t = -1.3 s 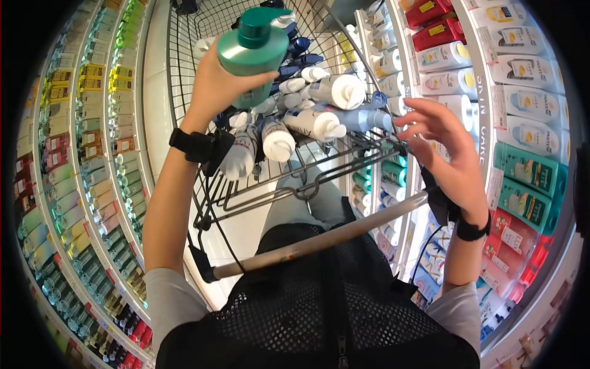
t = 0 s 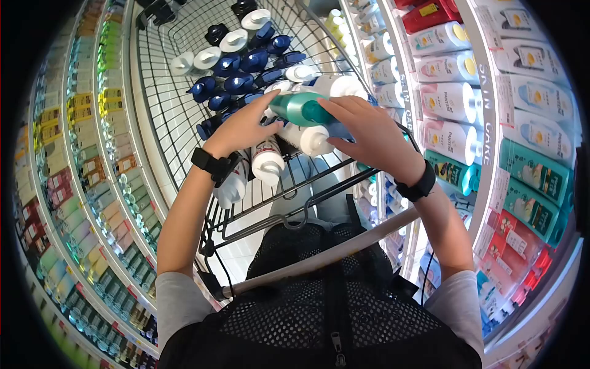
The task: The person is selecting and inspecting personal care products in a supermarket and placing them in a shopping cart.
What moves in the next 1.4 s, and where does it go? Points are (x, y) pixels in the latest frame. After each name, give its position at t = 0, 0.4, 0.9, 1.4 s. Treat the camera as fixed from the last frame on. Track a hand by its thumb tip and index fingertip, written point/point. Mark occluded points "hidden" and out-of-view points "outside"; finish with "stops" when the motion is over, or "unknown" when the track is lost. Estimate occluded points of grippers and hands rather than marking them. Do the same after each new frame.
green pump bottle: (452, 173) (452, 173) (461, 192) (452, 233)
left hand: (282, 125)/(278, 89) (311, 202)/(319, 176) (415, 300)/(424, 292) (415, 276)/(420, 266)
right hand: (338, 136)/(326, 99) (438, 229)/(441, 218) (461, 190)/(466, 184) (438, 232)/(461, 229)

